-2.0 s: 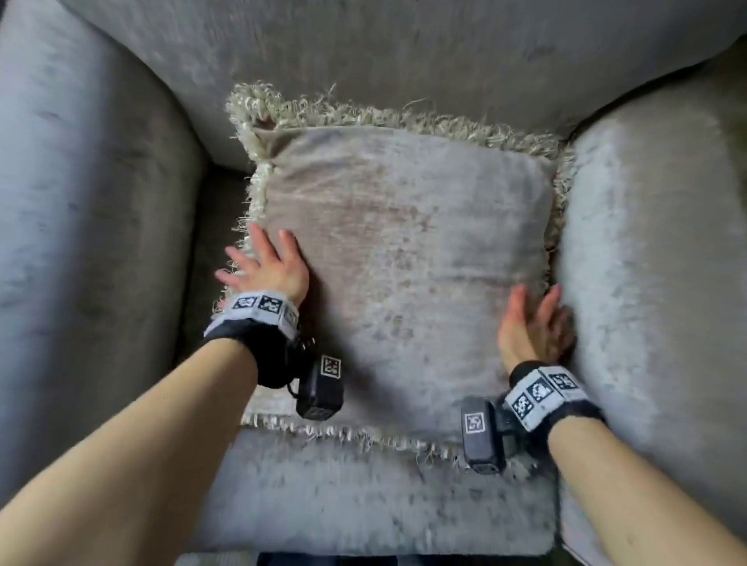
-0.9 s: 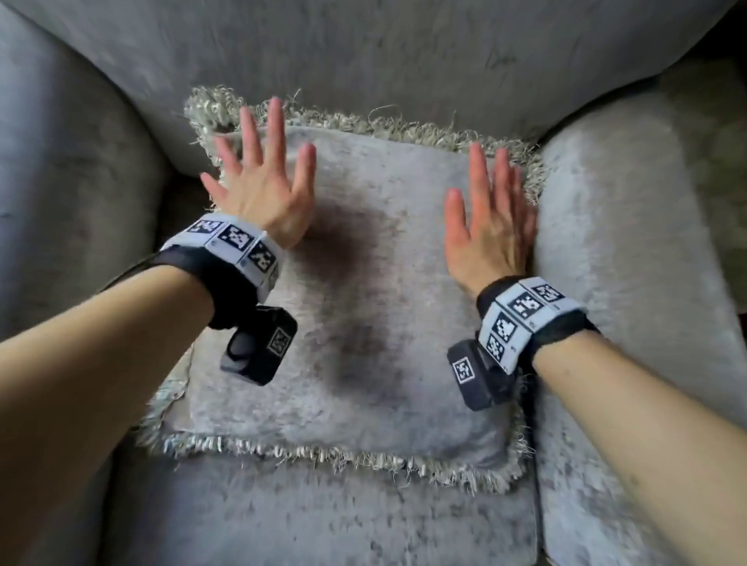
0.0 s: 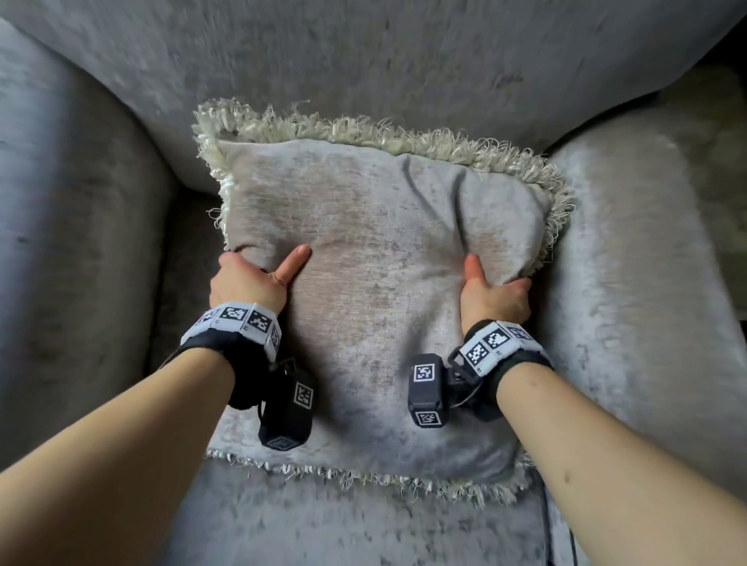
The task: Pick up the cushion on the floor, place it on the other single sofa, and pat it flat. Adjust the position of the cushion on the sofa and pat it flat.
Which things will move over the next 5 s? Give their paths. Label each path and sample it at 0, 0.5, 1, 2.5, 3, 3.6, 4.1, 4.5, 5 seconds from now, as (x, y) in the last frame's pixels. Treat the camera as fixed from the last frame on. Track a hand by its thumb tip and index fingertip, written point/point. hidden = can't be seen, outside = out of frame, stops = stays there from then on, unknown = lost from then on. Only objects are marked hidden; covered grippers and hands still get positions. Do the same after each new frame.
grey velvet fringed cushion: (376, 306) (405, 83) (354, 147) (372, 216) (372, 216) hidden hidden hidden hidden
left hand: (308, 246)/(240, 267) outside (280, 62)/outside outside unknown
right hand: (475, 257)/(508, 284) (535, 204)/(499, 257) (474, 161)/(555, 163) outside/(613, 4) unknown

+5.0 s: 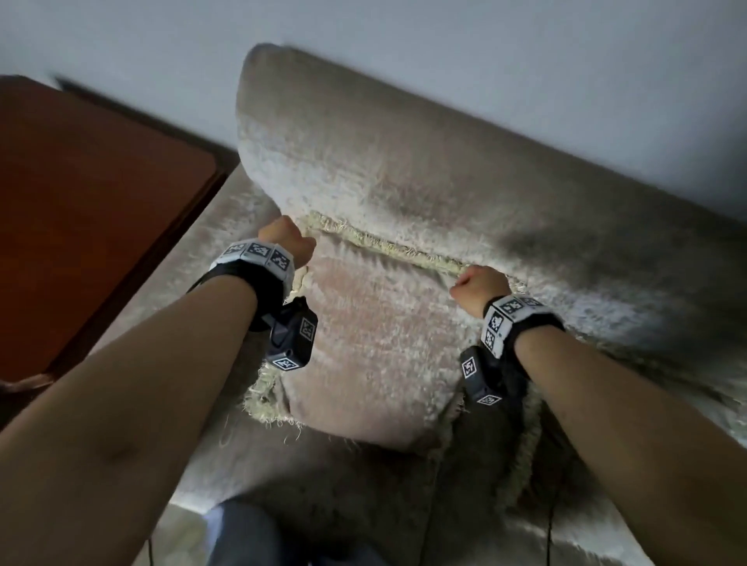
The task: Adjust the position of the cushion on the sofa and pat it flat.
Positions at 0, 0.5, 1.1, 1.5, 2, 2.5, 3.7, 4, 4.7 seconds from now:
beige velvet fringed cushion: (379, 338) (375, 333) (384, 331) (397, 289) (392, 308) (405, 326) (397, 278) (392, 282) (528, 343)
left hand: (313, 243)/(302, 255) (331, 312)/(282, 305) (351, 308)/(320, 321) (388, 253)/(346, 242) (373, 280)/(357, 246) (439, 264)/(412, 229) (339, 249)/(339, 244) (358, 255)/(348, 243) (534, 302)/(512, 296)
right hand: (449, 285)/(457, 298) (387, 305)/(409, 257) (407, 310)/(427, 293) (442, 311)/(471, 305) (431, 330)/(480, 311) (496, 328)/(540, 311) (450, 316)/(480, 293) (449, 321)/(495, 299) (620, 343)/(631, 337)

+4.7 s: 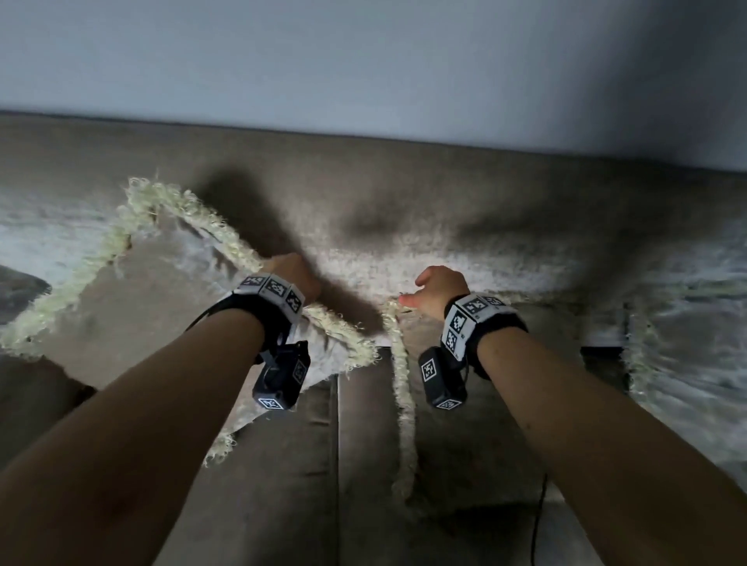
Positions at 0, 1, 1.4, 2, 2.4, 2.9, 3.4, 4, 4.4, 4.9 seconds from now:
beige velvet fringed cushion: (496, 397) (495, 386) (514, 368) (509, 314) (507, 317) (494, 326) stops
beige velvet fringed cushion: (700, 379) (700, 379) (700, 379) (700, 379) (700, 379) (700, 379) (700, 379) (700, 379) (727, 367) (712, 361)
left hand: (313, 286)/(297, 287) (462, 392)/(453, 392) (505, 374)/(484, 372) (491, 297)/(458, 257) (489, 298)/(451, 264) (613, 279)/(557, 239) outside outside/(720, 321) (709, 362)/(638, 346) outside/(700, 378)
right hand: (398, 295)/(417, 285) (495, 350)/(497, 307) (548, 340)/(553, 326) (586, 327)/(596, 295) (584, 315)/(614, 280) (712, 358)/(733, 327) outside outside outside/(744, 285) outside

